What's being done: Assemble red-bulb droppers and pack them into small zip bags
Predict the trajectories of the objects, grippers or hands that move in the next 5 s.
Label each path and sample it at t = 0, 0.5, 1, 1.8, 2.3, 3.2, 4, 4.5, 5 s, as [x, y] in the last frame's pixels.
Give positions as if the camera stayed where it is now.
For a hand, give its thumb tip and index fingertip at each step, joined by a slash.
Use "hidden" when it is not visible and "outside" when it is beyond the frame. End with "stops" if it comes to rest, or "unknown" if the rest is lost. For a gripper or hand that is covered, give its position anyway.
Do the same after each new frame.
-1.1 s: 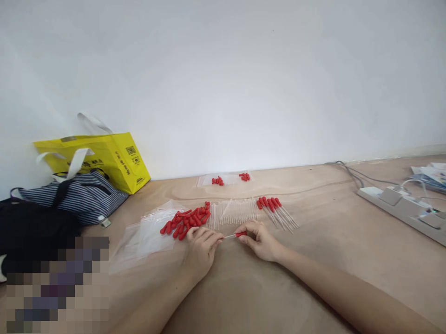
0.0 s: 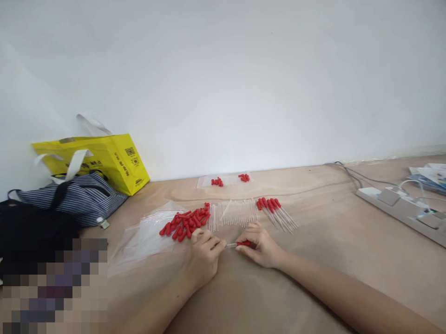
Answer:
red rubber bulb: [245, 244] [242, 244] [242, 239] [248, 203] [270, 199] hidden hidden hidden hidden
clear glass dropper tube: [229, 245] [227, 247] [228, 244] [245, 225] [278, 215] hidden hidden hidden hidden
red rubber bulb: hidden hidden hidden hidden hidden [258, 202] [244, 241] [240, 240] [240, 243]
left hand: [218, 247]/[226, 249] [223, 246]/[225, 252] [226, 245]/[228, 249] [228, 244]/[232, 243] [227, 234]/[229, 233] [226, 208]/[225, 210] [220, 246]/[221, 247] [220, 243]/[221, 247] [223, 245]/[227, 251]
right hand: [238, 248]/[238, 249] [236, 247]/[235, 249] [235, 247]/[235, 240] [245, 210]/[242, 208] [268, 202]/[272, 199] [258, 207]/[255, 203] [242, 245]/[246, 243] [237, 243]/[236, 243] [236, 245]/[235, 247]

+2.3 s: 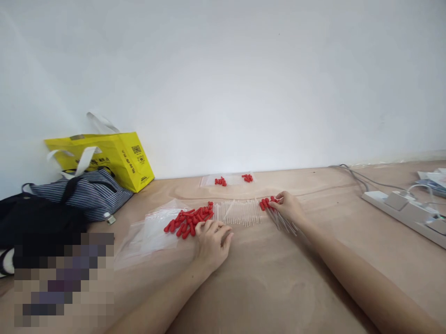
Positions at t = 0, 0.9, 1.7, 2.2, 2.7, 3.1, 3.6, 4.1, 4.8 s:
red rubber bulb: hidden [261, 202] [247, 240] [243, 239] [243, 242] [244, 245] [244, 242] [245, 242] [244, 238]
left hand: [230, 233]/[232, 232] [230, 207]/[228, 209] [223, 244]/[224, 246] [223, 242]/[224, 245] [227, 244]/[230, 249] [228, 246]/[231, 252] [230, 243]/[234, 248] [229, 243]/[229, 251] [229, 239]/[232, 243]
right hand: [271, 202]/[276, 200] [261, 207]/[258, 203] [245, 244]/[249, 243] [240, 242]/[238, 242] [239, 244]/[238, 246] [238, 250]/[240, 250] [234, 244]/[236, 247] [241, 246]/[241, 246] [237, 244]/[238, 241]

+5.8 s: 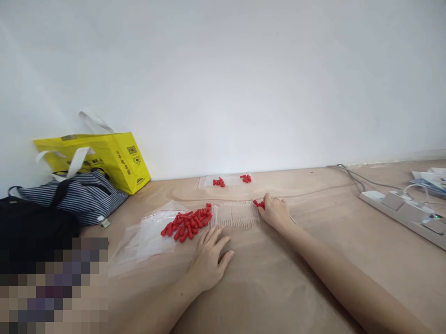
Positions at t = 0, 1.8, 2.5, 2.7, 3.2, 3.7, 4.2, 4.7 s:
red rubber bulb: hidden [214, 222] [225, 255] [226, 251] [223, 243] [222, 243] [225, 251] [227, 252]
left hand: [230, 253]/[231, 240] [214, 226]/[213, 227] [224, 256]/[229, 253] [225, 252]/[229, 252] [223, 246]/[226, 245] [224, 243]/[228, 245] [227, 251]/[231, 255] [229, 252]/[232, 257]
right hand: [263, 207]/[266, 203] [259, 209]/[262, 213] [245, 250]/[244, 246] [239, 249]/[242, 246] [243, 240]/[241, 245] [240, 247]/[235, 250] [240, 250]/[236, 254] [238, 252]/[234, 253]

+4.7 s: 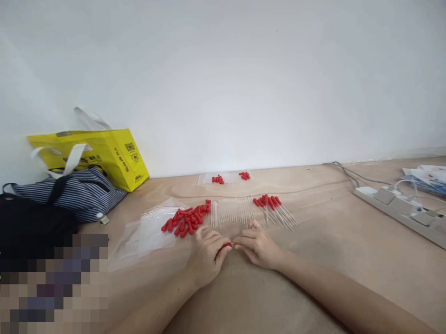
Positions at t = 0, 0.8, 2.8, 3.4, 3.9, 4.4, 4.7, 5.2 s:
red rubber bulb: [227, 245] [227, 246] hidden [261, 199] stops
clear glass dropper tube: [235, 245] [237, 245] hidden [258, 213] stops
red rubber bulb: hidden hidden hidden [208, 241] [215, 237] [219, 234] [220, 236] [223, 241]
clear glass dropper tube: hidden hidden hidden [243, 234] [240, 236] [234, 233] [234, 236] [235, 240]
left hand: [228, 246]/[231, 250] [229, 245]/[231, 249] [208, 211]/[211, 211] [206, 249]/[208, 242] [215, 237]/[218, 232] [220, 235]/[224, 235] [221, 236]/[224, 236] [224, 241]/[228, 246]
right hand: [238, 246]/[233, 247] [241, 244]/[242, 251] unknown

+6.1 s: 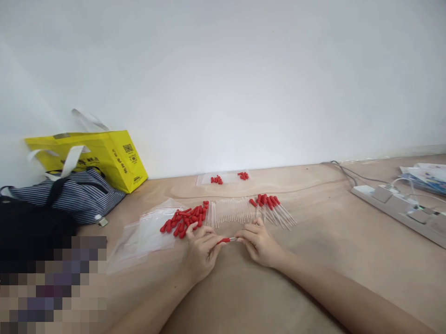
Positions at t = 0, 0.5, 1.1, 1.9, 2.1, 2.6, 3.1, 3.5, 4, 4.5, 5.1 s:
red rubber bulb: [224, 240] [230, 226] [254, 200] hidden hidden hidden hidden hidden hidden hidden hidden
clear glass dropper tube: [236, 239] [244, 229] hidden hidden hidden hidden hidden hidden hidden hidden hidden
red rubber bulb: [206, 203] [206, 203] [206, 203] [211, 220] [212, 225] [216, 238] [219, 238] [220, 237] [220, 242] [224, 248] [220, 245]
clear glass dropper tube: hidden hidden hidden hidden hidden [245, 232] [237, 238] [234, 235] [234, 242] [234, 247] [235, 242]
left hand: [223, 242]/[227, 243] [222, 242]/[225, 230] [218, 239]/[220, 236] [210, 198]/[206, 203] [207, 200]/[205, 203] [214, 240]/[220, 238] [220, 239]/[222, 240] [220, 238]/[224, 235] [222, 241]/[225, 245] [226, 247]/[229, 252] [225, 246]/[227, 247]
right hand: [240, 239]/[235, 241] [247, 227]/[244, 230] [258, 208]/[258, 205] [255, 208]/[255, 211] [257, 211]/[256, 213] [257, 233]/[258, 234] [244, 236]/[246, 237] [243, 237]/[236, 238] [246, 244]/[232, 242] [245, 246]/[238, 250] [240, 243]/[233, 246]

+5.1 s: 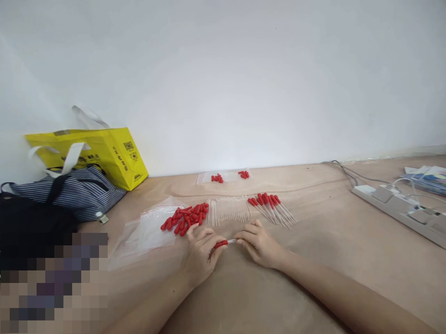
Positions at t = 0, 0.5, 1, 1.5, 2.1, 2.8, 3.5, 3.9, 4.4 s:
red rubber bulb: [221, 243] [254, 202] [250, 202] stops
clear glass dropper tube: [236, 240] [263, 209] hidden hidden hidden [262, 213] stops
red rubber bulb: hidden hidden hidden hidden [220, 234] [222, 239] [220, 239] [223, 246] [225, 249]
clear glass dropper tube: hidden hidden hidden hidden [247, 216] [238, 237] [234, 240] [235, 244] [235, 247]
left hand: [225, 243]/[227, 244] [220, 241]/[221, 225] [214, 223]/[212, 220] [208, 203]/[207, 208] [214, 234]/[219, 229] [224, 240]/[226, 242] [222, 239]/[225, 241] [225, 247]/[229, 250] [228, 249]/[231, 253]
right hand: [240, 241]/[234, 244] [264, 206]/[262, 207] [259, 207]/[260, 210] [250, 205]/[254, 209] [248, 217]/[250, 220] [243, 237]/[246, 237] [240, 241]/[238, 246] [241, 243]/[238, 246] [239, 245]/[237, 252]

